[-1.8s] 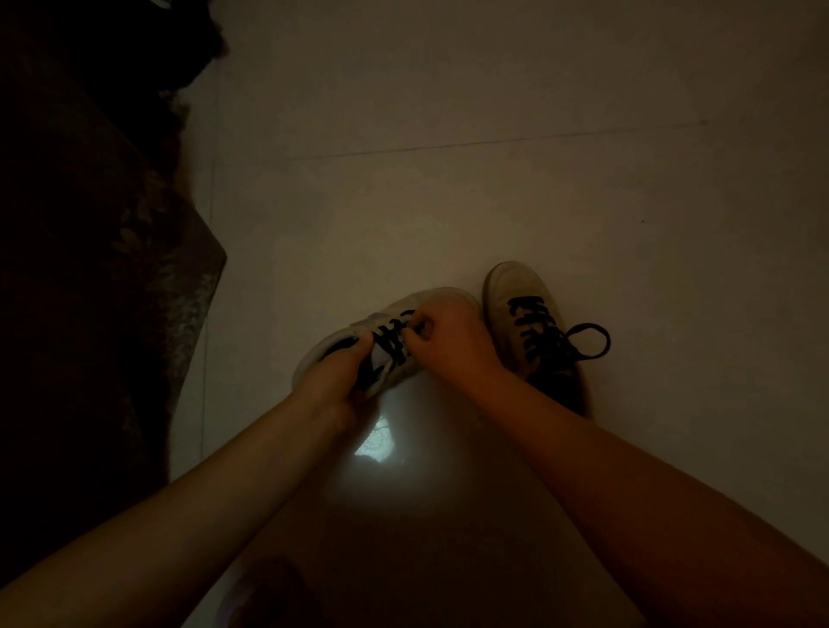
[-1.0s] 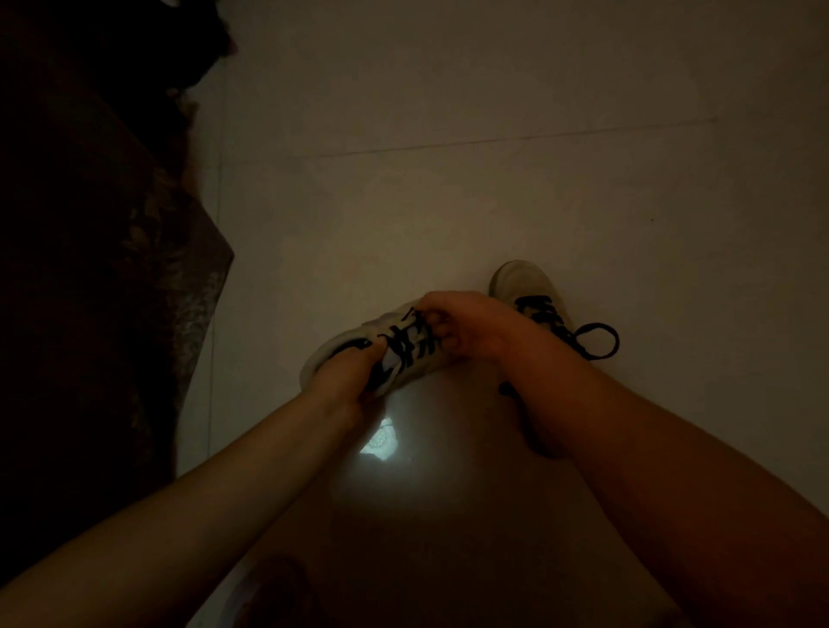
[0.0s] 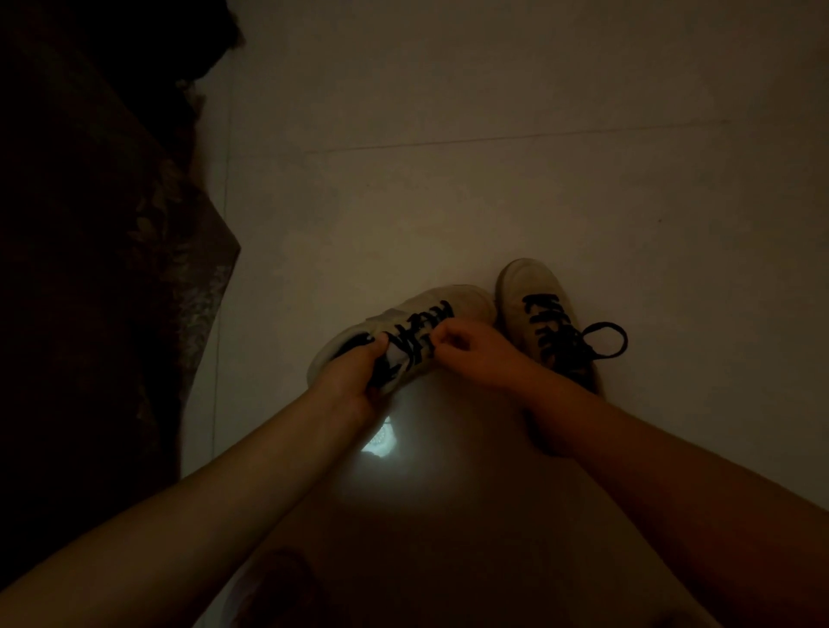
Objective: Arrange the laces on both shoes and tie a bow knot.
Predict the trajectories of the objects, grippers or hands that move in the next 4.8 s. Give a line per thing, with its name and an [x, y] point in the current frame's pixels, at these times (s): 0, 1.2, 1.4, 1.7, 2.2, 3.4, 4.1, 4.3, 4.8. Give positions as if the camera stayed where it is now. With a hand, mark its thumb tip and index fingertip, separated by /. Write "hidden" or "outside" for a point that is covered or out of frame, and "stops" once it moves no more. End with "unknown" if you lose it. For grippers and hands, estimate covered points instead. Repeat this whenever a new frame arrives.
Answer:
beige sneaker with black laces: [402, 338] [402, 338] [401, 338] [400, 338] [402, 341] [412, 354] stops
left hand: [390, 336]/[405, 341] [398, 333]/[418, 333] [399, 337]/[414, 337] [393, 354]/[375, 344] [401, 328]/[403, 321] [397, 325]/[404, 341] [409, 324]/[394, 325] [424, 350]/[420, 342] [417, 362]/[413, 341]
right hand: [432, 347]/[429, 350] [409, 326]/[418, 341] [414, 331]/[425, 351] [409, 300]/[408, 303] [406, 319]/[414, 309] [436, 338]/[432, 343] [425, 336]/[435, 332] [424, 355]/[421, 341] [429, 357]/[440, 345]

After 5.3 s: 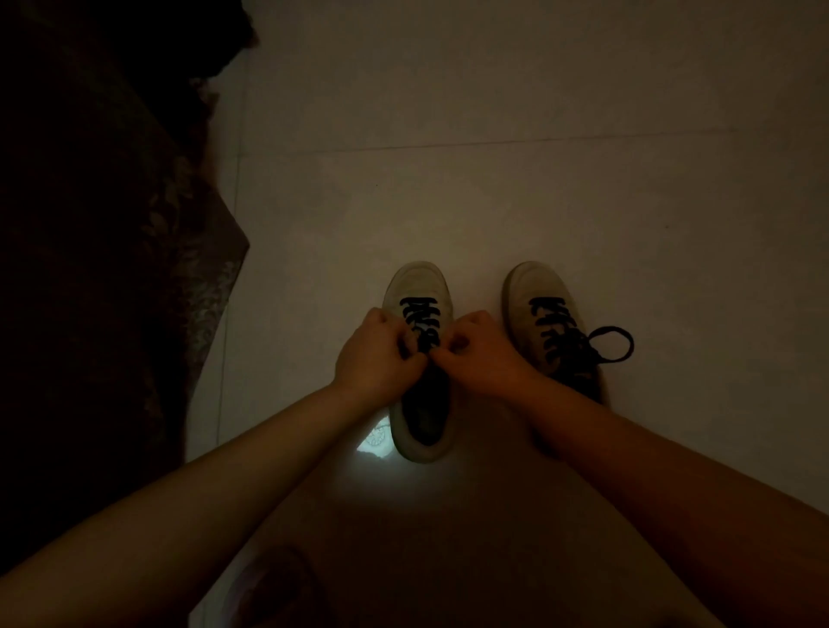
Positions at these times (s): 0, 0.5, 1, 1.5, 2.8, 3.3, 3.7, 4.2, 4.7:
beige sneaker with black laces: [422, 357] [424, 358] [425, 356] [427, 355] [437, 352] [442, 352] [439, 365] [427, 357] [435, 355]
left hand: [421, 351]/[415, 349] [413, 347]/[400, 356] [410, 356]/[405, 347] [421, 379]/[421, 366] [363, 216]/[340, 208] [467, 346]/[430, 337] [427, 265]/[448, 289] [478, 240]/[485, 284] [445, 345]/[420, 359]
right hand: [431, 350]/[439, 353] [445, 341]/[441, 345] [452, 348]/[463, 352] [463, 396]/[453, 366] [527, 226]/[517, 242] [455, 300]/[459, 323] [447, 296]/[447, 326] [425, 296]/[430, 336] [443, 303]/[423, 312]

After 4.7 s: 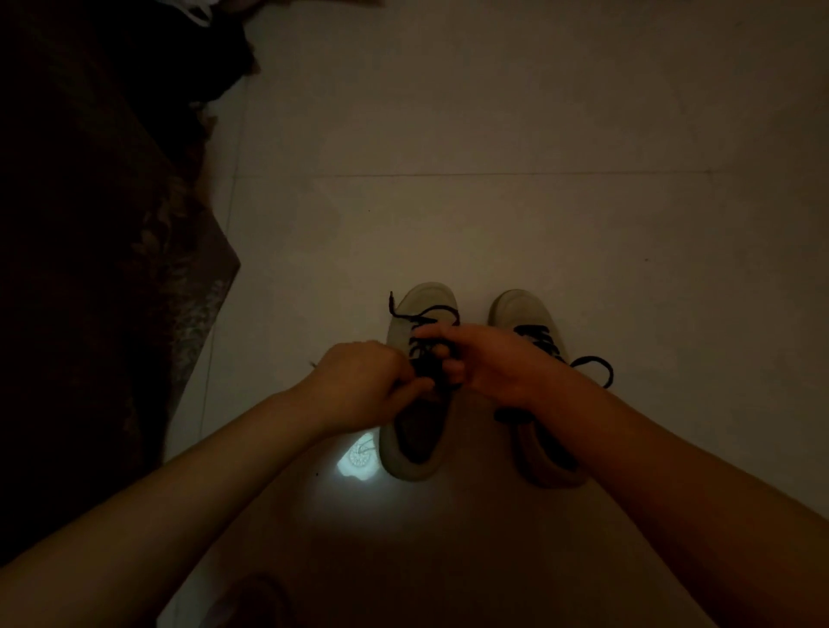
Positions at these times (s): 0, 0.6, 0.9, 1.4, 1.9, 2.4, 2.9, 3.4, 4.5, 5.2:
beige sneaker with black laces: [421, 381] [424, 376] [424, 353] [423, 358] [423, 360] [425, 359] [423, 360] [424, 359] [420, 353] [482, 331]
beige sneaker with black laces: [539, 359] [539, 359] [539, 359] [539, 359] [539, 359] [539, 359] [539, 359] [539, 359] [574, 390] [615, 335]
left hand: [430, 371]/[406, 384] [406, 295]/[418, 305] [349, 324]/[350, 331] [327, 341]/[316, 323] [395, 343]/[392, 377] [400, 351]/[399, 383] [410, 341]/[428, 319] [404, 337]/[399, 369] [479, 441]/[451, 426] [484, 446]/[489, 426]
right hand: [429, 329]/[410, 338] [458, 285]/[429, 292] [512, 329]/[497, 339] [502, 323]/[525, 365] [484, 353]/[477, 375] [498, 315]/[486, 303] [426, 345]/[444, 356] [465, 333]/[478, 344] [556, 479]/[568, 472] [535, 428]/[540, 424]

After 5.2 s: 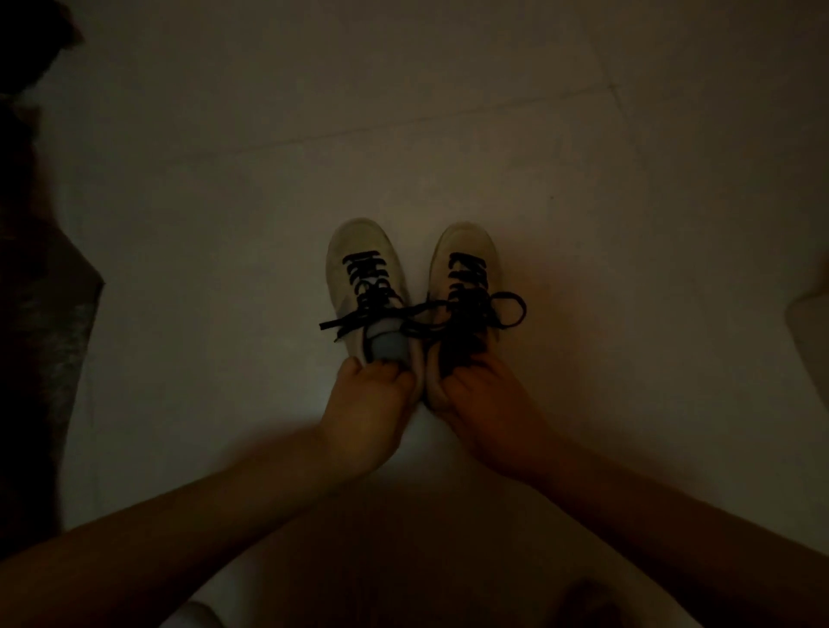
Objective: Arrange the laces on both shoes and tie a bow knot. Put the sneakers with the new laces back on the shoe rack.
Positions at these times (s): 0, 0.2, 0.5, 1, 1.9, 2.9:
beige sneaker with black laces: [377, 311] [397, 293] [449, 238] hidden hidden hidden
beige sneaker with black laces: [462, 311] [476, 301] [618, 244] hidden hidden hidden
left hand: [395, 429]/[395, 409] [382, 410]/[397, 388] [410, 422]/[449, 392] unknown
right hand: [442, 403]/[447, 397] [455, 407]/[461, 397] [570, 406]/[562, 394] unknown

